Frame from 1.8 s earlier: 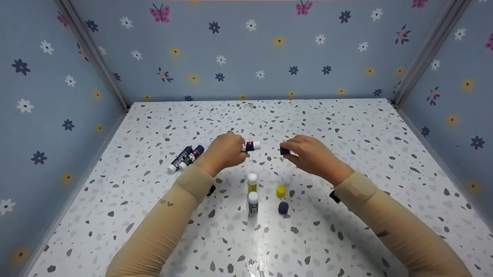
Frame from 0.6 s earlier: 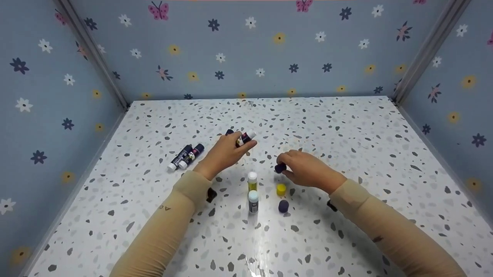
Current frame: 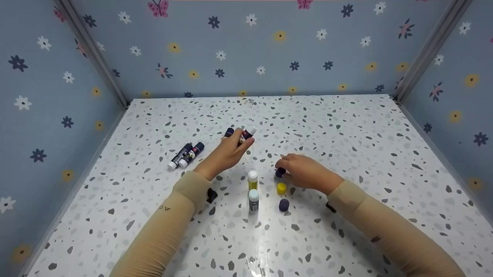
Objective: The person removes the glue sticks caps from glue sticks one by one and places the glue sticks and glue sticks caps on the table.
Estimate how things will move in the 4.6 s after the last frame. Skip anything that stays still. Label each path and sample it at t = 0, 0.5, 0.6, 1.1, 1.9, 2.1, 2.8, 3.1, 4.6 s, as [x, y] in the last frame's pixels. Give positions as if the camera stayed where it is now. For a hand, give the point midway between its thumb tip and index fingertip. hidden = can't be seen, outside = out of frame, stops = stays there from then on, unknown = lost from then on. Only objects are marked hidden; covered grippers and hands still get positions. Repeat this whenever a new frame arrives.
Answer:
dark glue stick with red-marked label: [246, 135] [247, 137] [247, 137] [250, 138] [254, 154] [253, 158] [253, 163] stops
left hand: [244, 139] [245, 139] [245, 139] [248, 140] [251, 157] [250, 162] [249, 166] [247, 167] [226, 134]

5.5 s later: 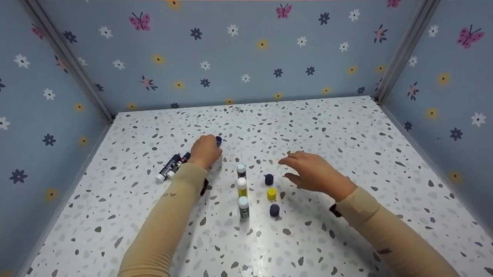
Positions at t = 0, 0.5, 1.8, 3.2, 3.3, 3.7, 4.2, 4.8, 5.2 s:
navy glue stick with white base: hidden hidden [225, 135] [254, 143] [254, 143] [255, 141] [256, 140] [259, 138] [261, 138]
dark navy glue stick cap: [219, 140] [217, 140] [230, 128] [265, 141] [266, 141] [265, 140] [264, 139] [267, 137] [270, 138]
left hand: [212, 146] [209, 148] [217, 138] [245, 140] [246, 140] [247, 139] [246, 137] [248, 136] [251, 137]
right hand: [277, 167] [279, 168] [274, 144] [257, 139] [257, 140] [257, 140] [256, 139] [259, 138] [261, 138]

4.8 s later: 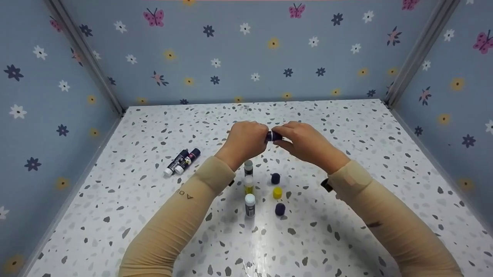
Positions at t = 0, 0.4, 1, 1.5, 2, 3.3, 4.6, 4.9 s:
navy glue stick with white base: [268, 136] [269, 137] [270, 140] [268, 142] [258, 137] [245, 131] [239, 132] [240, 134]
dark navy glue stick cap: [277, 135] [279, 137] [279, 140] [278, 141] [286, 138] [277, 143] [273, 164] [273, 166]
left hand: [257, 134] [260, 136] [260, 139] [256, 142] [244, 139] [246, 135] [238, 134] [240, 136]
right hand: [268, 136] [270, 137] [270, 140] [269, 141] [276, 137] [271, 143] [266, 163] [266, 164]

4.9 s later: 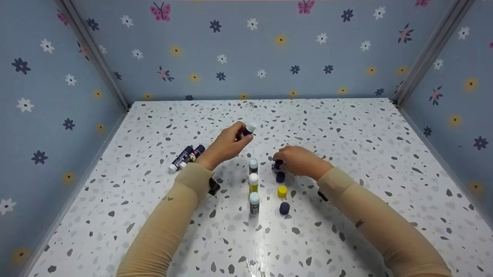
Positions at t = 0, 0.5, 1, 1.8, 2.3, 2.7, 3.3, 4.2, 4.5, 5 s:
navy glue stick with white base: [246, 131] [250, 136] [251, 144] [253, 151] stops
left hand: [245, 133] [248, 137] [249, 146] [249, 153] [249, 153] [247, 154] [230, 141] [194, 144] [191, 149] [191, 151]
right hand: [271, 162] [270, 162] [270, 162] [271, 164] [271, 163] [271, 160] [272, 151] stops

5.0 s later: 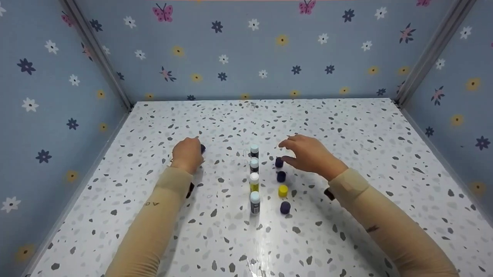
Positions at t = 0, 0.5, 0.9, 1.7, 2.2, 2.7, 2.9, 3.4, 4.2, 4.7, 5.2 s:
dark glue stick with red-marked label: hidden hidden [230, 131] [265, 132] [269, 133] [270, 131] [269, 132] [267, 134] [252, 133] [249, 128] [245, 123]
dark navy glue stick cap: [203, 148] [216, 136] [237, 126] [273, 132] [277, 132] [277, 131] [277, 132] [275, 134] [287, 128] [285, 127] [281, 127]
left hand: [193, 150] [204, 142] [220, 131] [255, 128] [259, 127] [258, 126] [258, 126] [256, 134] [239, 134] [244, 130] [246, 125]
right hand: [275, 150] [279, 143] [280, 134] [270, 131] [270, 132] [270, 130] [269, 131] [267, 134] [279, 126] [279, 124] [276, 127]

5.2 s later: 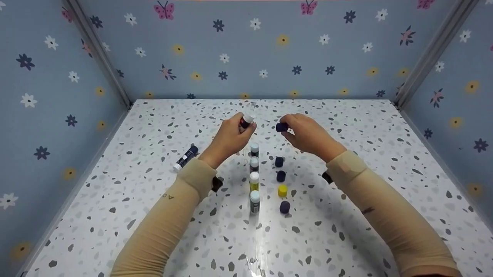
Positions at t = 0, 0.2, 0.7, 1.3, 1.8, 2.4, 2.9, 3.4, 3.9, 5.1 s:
dark glue stick with red-marked label: [246, 122] [244, 123] [242, 121] [239, 121] [240, 124] [242, 123] [250, 131] [254, 135] stops
dark navy glue stick cap: [281, 127] [279, 131] [278, 139] [278, 148] stops
left hand: [247, 125] [247, 124] [240, 123] [238, 120] [240, 123] [246, 121] [249, 129] [252, 135] [251, 138] [246, 138]
right hand: [276, 127] [272, 130] [270, 136] [271, 146] [271, 149] [272, 150] [272, 149] [272, 149] [272, 149] [270, 145]

